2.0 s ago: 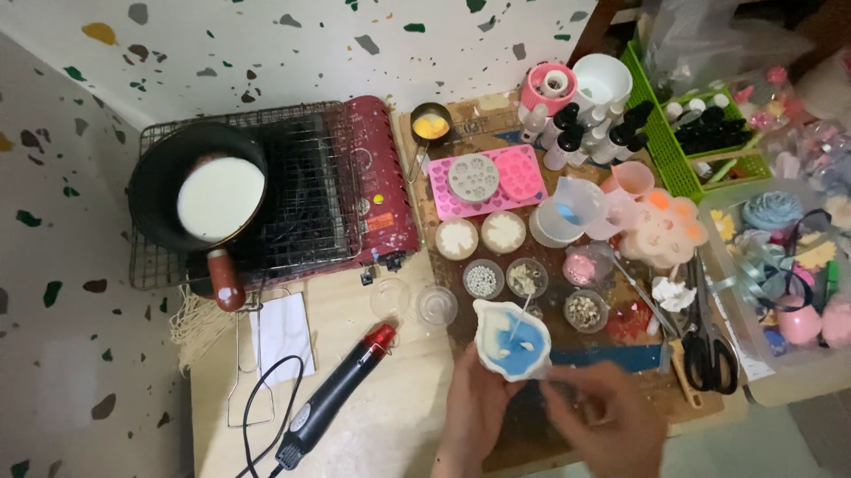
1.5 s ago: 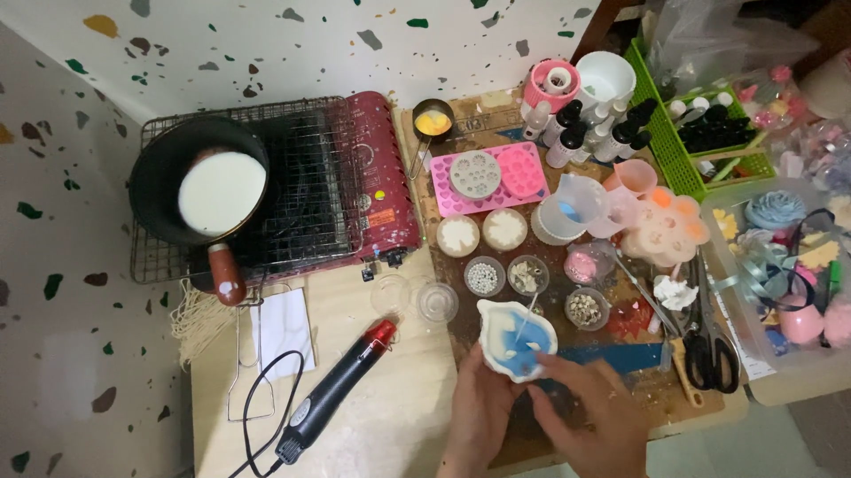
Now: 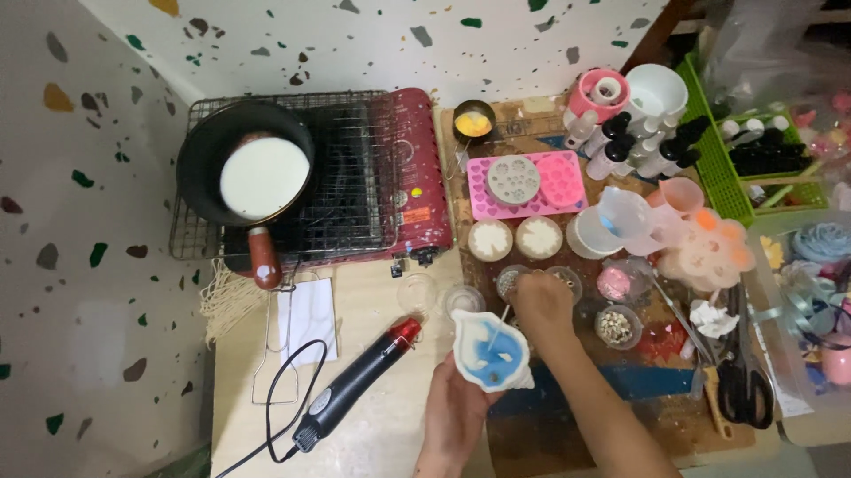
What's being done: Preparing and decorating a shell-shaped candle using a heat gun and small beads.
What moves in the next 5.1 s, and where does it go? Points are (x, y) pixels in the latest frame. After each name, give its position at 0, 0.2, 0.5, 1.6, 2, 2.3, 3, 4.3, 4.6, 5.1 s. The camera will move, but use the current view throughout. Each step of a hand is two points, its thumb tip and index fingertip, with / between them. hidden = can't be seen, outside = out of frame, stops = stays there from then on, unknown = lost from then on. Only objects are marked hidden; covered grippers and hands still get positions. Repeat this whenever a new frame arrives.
white shell-shaped candle with blue wax: (491, 352) (495, 347) (504, 343) (524, 352) (520, 352) (465, 345) (482, 338) (499, 348) (498, 347) (505, 357)
left hand: (447, 354)/(479, 334) (451, 348)/(486, 328) (460, 345)/(496, 325) (483, 355)/(517, 334) (481, 355)/(515, 336) (428, 352)/(459, 330) (438, 344)/(471, 321) (455, 352)/(490, 329) (457, 351)/(490, 329) (462, 357)/(492, 335)
right hand: (510, 297)/(521, 295) (511, 293)/(519, 294) (539, 284)/(543, 270) (543, 346)/(533, 293) (549, 350)/(539, 301) (538, 303)/(537, 287) (522, 279)/(525, 265) (524, 338)/(529, 310) (550, 340)/(552, 316) (624, 289)/(631, 277)

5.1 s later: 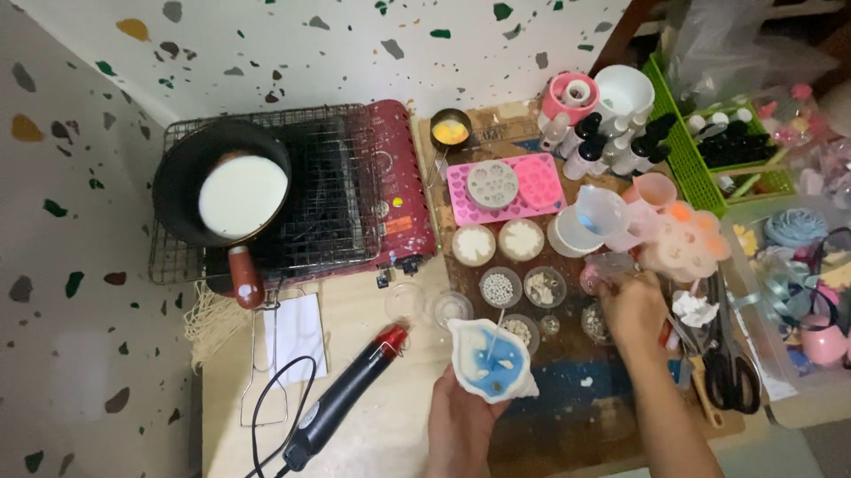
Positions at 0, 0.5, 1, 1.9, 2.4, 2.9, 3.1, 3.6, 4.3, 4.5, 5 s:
white shell-shaped candle with blue wax: (491, 360) (506, 359) (512, 351) (512, 343) (516, 347) (525, 349) (525, 350) (524, 351) (522, 351) (522, 352) (528, 349)
left hand: (448, 363)/(477, 340) (461, 361)/(493, 338) (468, 355)/(502, 335) (486, 348)/(519, 330) stops
right hand: (605, 285)/(611, 274) (597, 283)/(605, 271) (630, 304)/(630, 300) (511, 354)/(507, 333) (515, 349)/(512, 329) (520, 329)/(520, 313) (530, 335)/(531, 318) (547, 350)/(546, 331) (636, 334)/(636, 318) (639, 316)/(644, 308) (589, 285)/(602, 280)

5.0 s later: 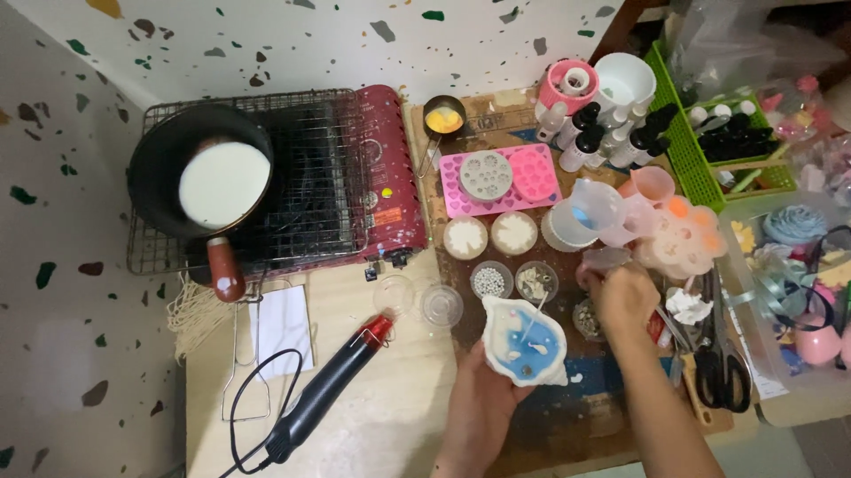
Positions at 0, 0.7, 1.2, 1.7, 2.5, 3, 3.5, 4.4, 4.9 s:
right hand: (587, 276)/(601, 271) (585, 321)/(578, 315) (545, 335)/(555, 326) (541, 353)/(544, 336) (536, 374)/(538, 354) (561, 352)/(557, 333) (562, 346)/(575, 326) (553, 403)/(522, 367) (556, 408)/(525, 367)

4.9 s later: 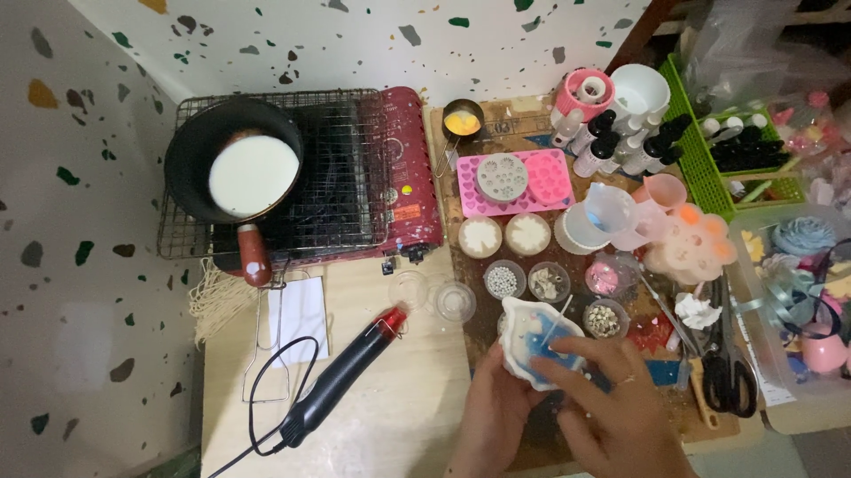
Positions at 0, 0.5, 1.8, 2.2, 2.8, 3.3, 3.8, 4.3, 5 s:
white shell-shaped candle with blue wax: (539, 341) (511, 362) (549, 417) stops
black heat gun with red nozzle: (343, 374) (343, 374) hidden hidden hidden outside outside outside outside
left hand: (495, 344)/(533, 327) (465, 355)/(507, 336) unknown
right hand: (571, 407)/(542, 365) (572, 377)/(590, 334) unknown

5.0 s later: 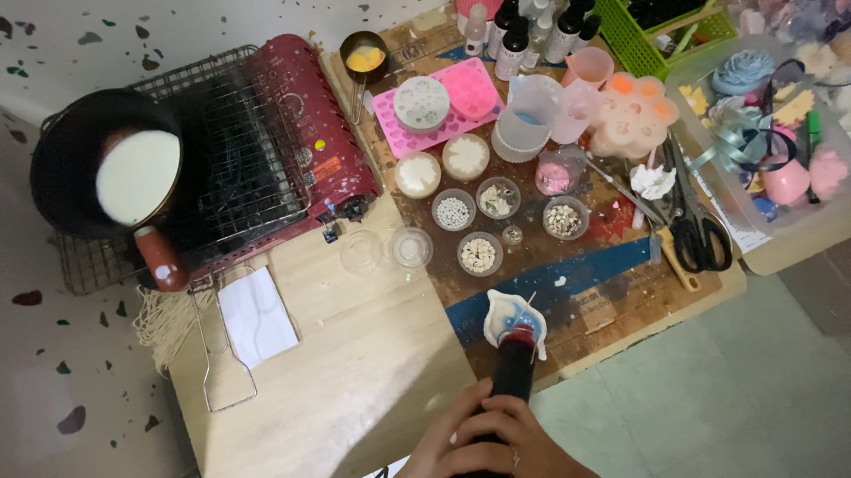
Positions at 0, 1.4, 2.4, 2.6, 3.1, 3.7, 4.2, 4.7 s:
black heat gun with red nozzle: (509, 392) (443, 383) (426, 383) (428, 390) (449, 400) (334, 405) (321, 354) (303, 378)
left hand: (467, 427)/(483, 397) (400, 383)/(436, 354) (442, 331)/(456, 332) (443, 329)/(459, 335) (383, 387)/(439, 375) (338, 431)/(319, 397) (329, 379)/(303, 342) (383, 403)/(358, 380)
right hand: (470, 470)/(459, 458) outside/(382, 447) (383, 440)/(391, 394) (389, 447)/(389, 406) (393, 471)/(388, 459) (584, 336)/(578, 326) (555, 193)/(555, 177) (586, 176)/(584, 180)

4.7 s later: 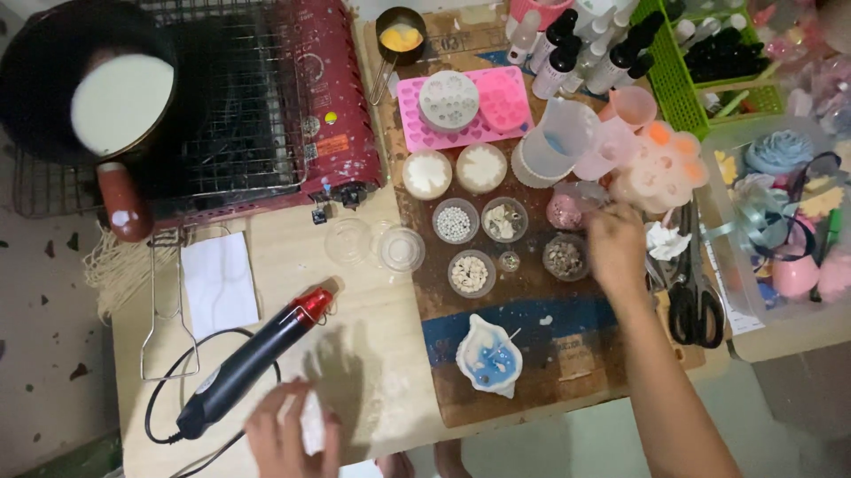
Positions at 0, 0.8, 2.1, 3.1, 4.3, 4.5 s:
white shell-shaped candle with blue wax: (489, 356) (489, 356) (489, 356) (487, 360) outside outside
left hand: (327, 412)/(306, 384) (382, 440)/(367, 417) (404, 451)/(392, 425) (468, 365)/(457, 341) unknown
right hand: (594, 217)/(591, 220) (499, 343)/(488, 342) (494, 366)/(480, 351) (608, 353)/(610, 351) outside outside

